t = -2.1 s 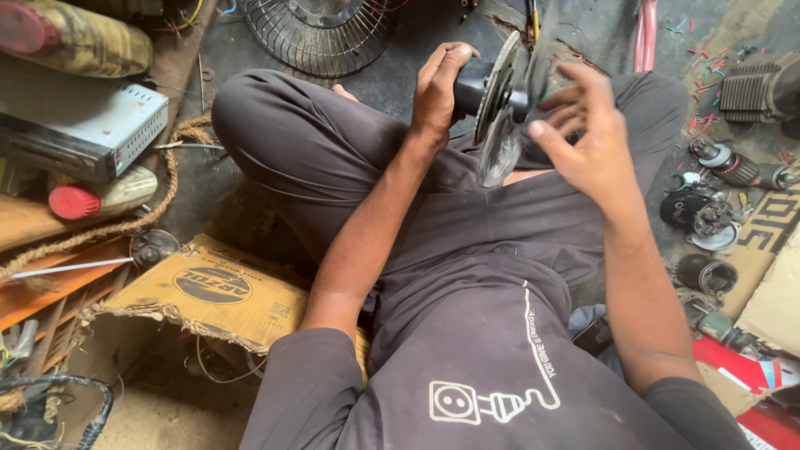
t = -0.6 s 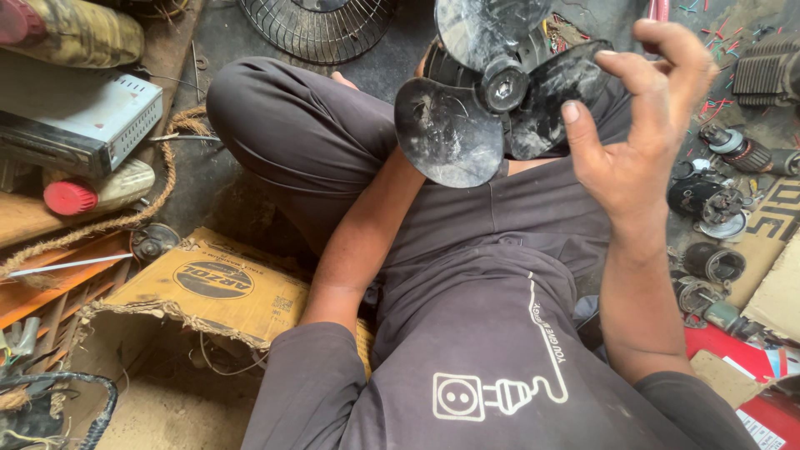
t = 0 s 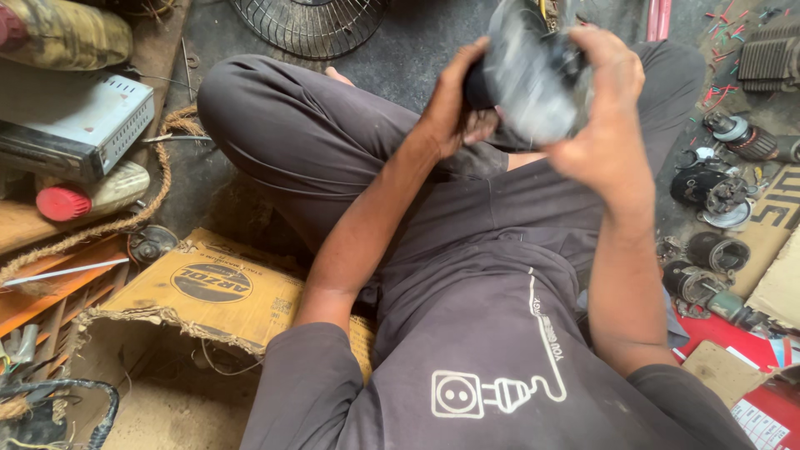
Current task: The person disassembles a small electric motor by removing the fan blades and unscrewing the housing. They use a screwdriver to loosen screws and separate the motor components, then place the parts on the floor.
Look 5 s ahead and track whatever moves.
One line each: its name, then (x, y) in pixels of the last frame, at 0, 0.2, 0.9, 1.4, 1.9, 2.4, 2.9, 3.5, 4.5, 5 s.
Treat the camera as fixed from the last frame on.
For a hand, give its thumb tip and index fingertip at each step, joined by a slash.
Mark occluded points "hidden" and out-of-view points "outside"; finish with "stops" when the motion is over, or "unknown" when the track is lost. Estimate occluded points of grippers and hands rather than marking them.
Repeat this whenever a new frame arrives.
black electric motor with fan blades: (519, 75) (555, 85) (575, 119) (583, 138) (587, 137) (585, 144) (569, 155) (565, 164) (555, 159) (524, 84)
left hand: (476, 46)/(509, 89) (510, 57)/(516, 90) (532, 89)/(528, 115) (535, 130)/(528, 116) (533, 171)/(541, 115) (533, 184)/(547, 119) (529, 199)/(567, 120) (544, 213)/(564, 145) (527, 185)/(548, 158) (506, 82)/(532, 119)
right hand: (531, 121)/(578, 37) (576, 119)/(608, 39) (599, 133)/(607, 95) (605, 141)/(604, 105) (612, 141)/(608, 101) (624, 148)/(620, 105) (595, 171)/(601, 128) (575, 175)/(594, 90) (599, 143)/(600, 102) (633, 40)/(620, 36)

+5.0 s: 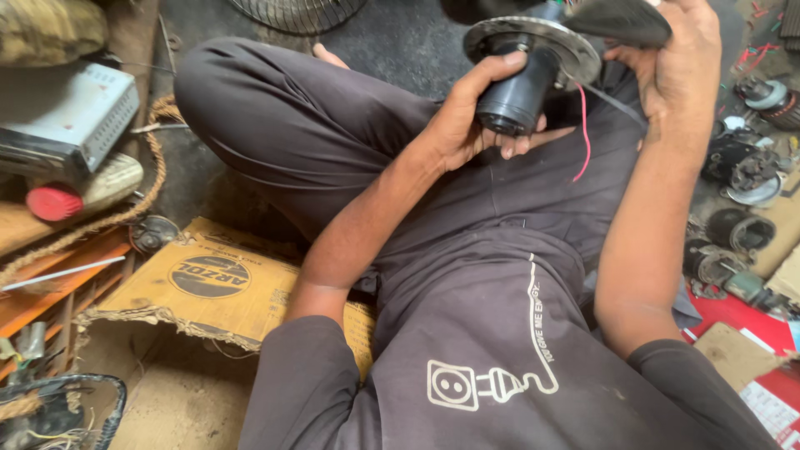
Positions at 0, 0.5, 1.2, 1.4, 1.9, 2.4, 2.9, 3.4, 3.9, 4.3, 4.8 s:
black electric motor with fan blades: (530, 56) (447, 3) outside (447, 4) (438, 7) (456, 19) outside outside outside stops
green-handled screwdriver with yellow shaft: (563, 30) (563, 30) outside outside (482, 66) (408, 183) (385, 210) (385, 198) (375, 214) hidden hidden
left hand: (509, 56)/(540, 95) (420, 6)/(467, 32) (416, 9)/(484, 5) (415, 14)/(487, 4) outside outside outside outside outside outside outside
right hand: outside outside (546, 21)/(569, 8) outside (518, 136)/(517, 93) (505, 136)/(509, 89) (528, 119)/(508, 82) (533, 122)/(499, 113) (523, 116)/(516, 88) (518, 119)/(514, 87) (518, 114)/(527, 80)

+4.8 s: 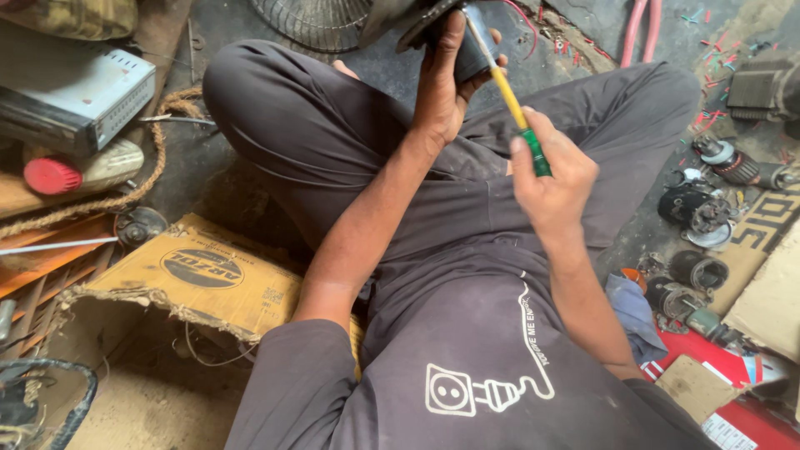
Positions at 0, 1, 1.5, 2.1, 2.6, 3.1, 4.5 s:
black electric motor with fan blades: (445, 25) (449, 20) (445, 19) (451, 14) (442, 12) (444, 14) (465, 29)
green-handled screwdriver with yellow shaft: (518, 112) (497, 125) (499, 118) (507, 119) (493, 119) (496, 116) (513, 101)
left hand: (451, 28)/(473, 25) (449, 27)/(478, 29) (443, 26)/(474, 27) (448, 27)/(472, 25) (440, 27)/(460, 21) (445, 24)/(465, 19) (478, 45)/(485, 32)
right hand: (518, 139)/(527, 110) (527, 146)/(496, 145) (511, 145)/(511, 128) (540, 143)/(513, 131) (517, 144)/(495, 129) (517, 145)/(499, 129) (519, 116)/(531, 103)

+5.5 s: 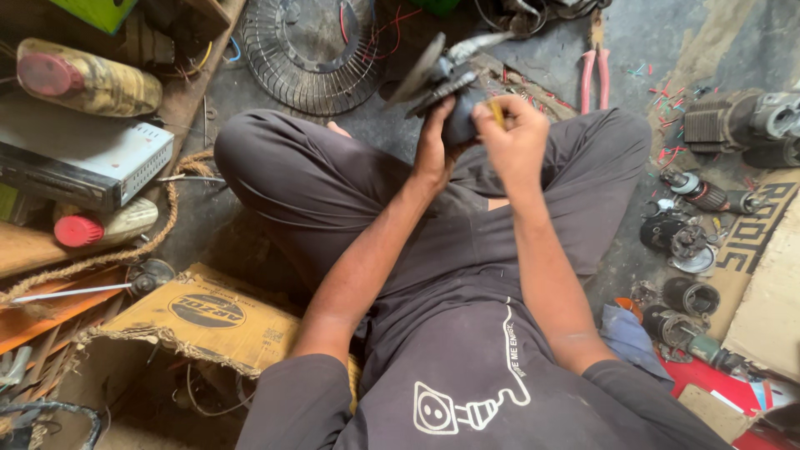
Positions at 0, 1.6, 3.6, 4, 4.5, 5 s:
black electric motor with fan blades: (444, 95) (406, 94) (442, 88) (452, 89) (429, 85) (423, 82)
green-handled screwdriver with yellow shaft: (499, 116) (524, 227) (524, 227) (508, 231) (487, 157) (475, 150)
left hand: (444, 101)/(462, 95) (403, 86)/(431, 86) (436, 100)/(452, 98) (444, 100)/(460, 99) (434, 99)/(452, 101) (426, 98)/(446, 99)

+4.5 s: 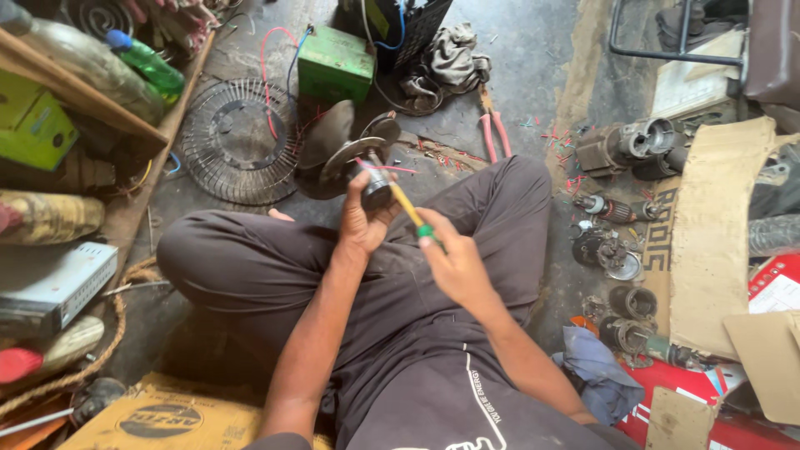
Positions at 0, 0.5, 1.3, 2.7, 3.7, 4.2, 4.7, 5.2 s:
left hand: (362, 174)/(380, 172) (355, 175)/(373, 172) (363, 171)/(384, 171) (377, 180)/(379, 180) stops
right hand: (425, 240)/(422, 209) (413, 235)/(409, 204) (428, 233)/(419, 208) (434, 224)/(424, 205) (437, 227)/(424, 212) (436, 221)/(427, 212) (432, 233)/(427, 215) (440, 229)/(442, 207)

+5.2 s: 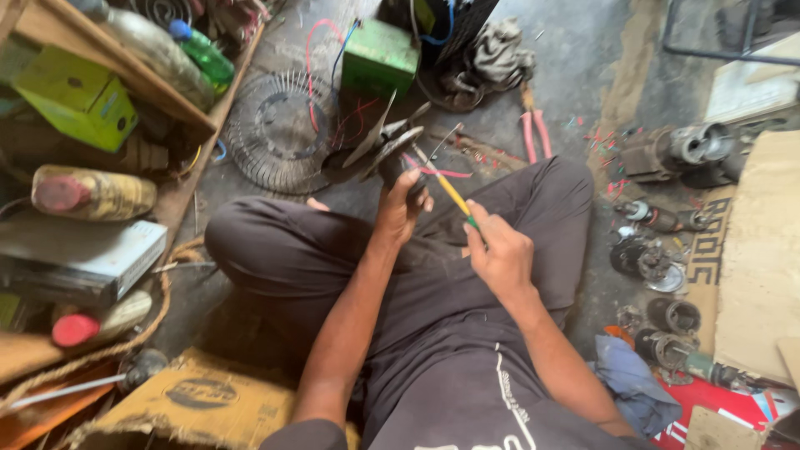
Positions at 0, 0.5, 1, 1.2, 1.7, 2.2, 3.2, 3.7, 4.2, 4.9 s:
black electric motor with fan blades: (392, 153) (392, 152) (393, 151) (394, 153) (393, 152) (393, 152) (403, 157) (386, 152) (411, 155) (371, 148)
green-handled screwdriver with yellow shaft: (459, 202) (458, 199) (456, 198) (457, 205) (460, 199) (465, 199) (479, 205) (484, 181) (476, 190) (445, 205)
left hand: (415, 173)/(414, 173) (417, 173)/(417, 174) (416, 170)/(415, 173) (416, 170)/(415, 173) (417, 169)/(417, 172) (420, 171)/(419, 174) (428, 174)/(432, 174) (400, 168)/(418, 170) (422, 185)/(419, 160) (372, 173)/(404, 147)
right hand: (475, 227)/(478, 204) (464, 231)/(462, 210) (477, 221)/(467, 206) (472, 223)/(456, 217) (476, 217)/(466, 207) (472, 222)/(476, 204) (463, 196)/(473, 191) (477, 171)/(474, 164) (476, 207)/(465, 190) (459, 230)/(452, 198)

